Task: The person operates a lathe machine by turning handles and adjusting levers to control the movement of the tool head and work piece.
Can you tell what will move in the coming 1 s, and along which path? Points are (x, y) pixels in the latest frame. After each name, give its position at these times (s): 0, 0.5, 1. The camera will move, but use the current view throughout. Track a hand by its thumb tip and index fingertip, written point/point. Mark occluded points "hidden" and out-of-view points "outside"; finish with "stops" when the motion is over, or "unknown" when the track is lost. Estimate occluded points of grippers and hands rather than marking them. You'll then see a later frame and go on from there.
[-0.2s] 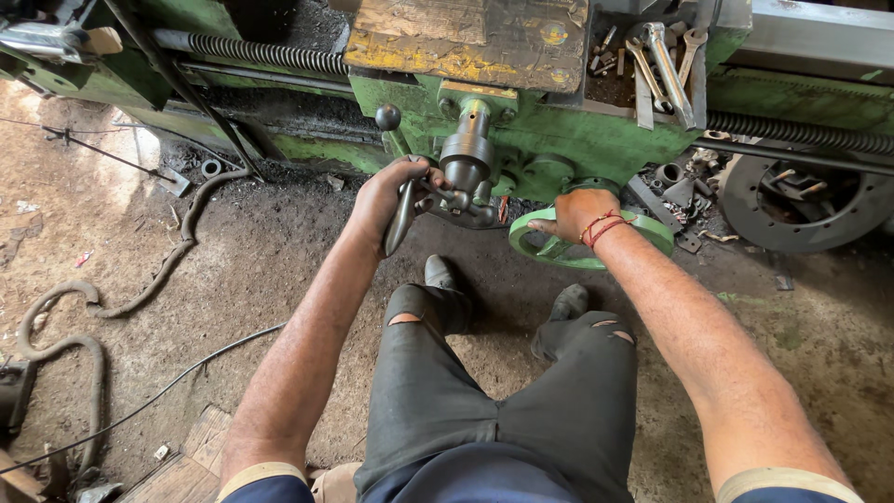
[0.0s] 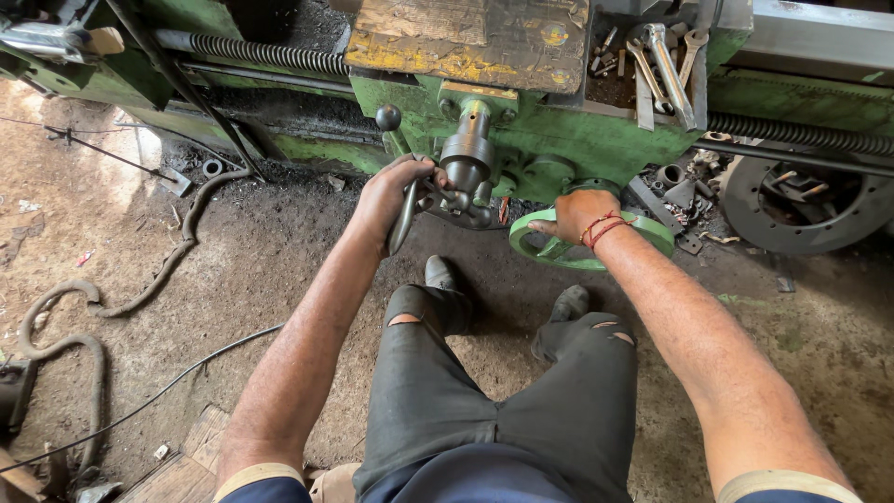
left hand: (423, 161)/(435, 167) (431, 164)/(441, 168) (445, 165)/(453, 171)

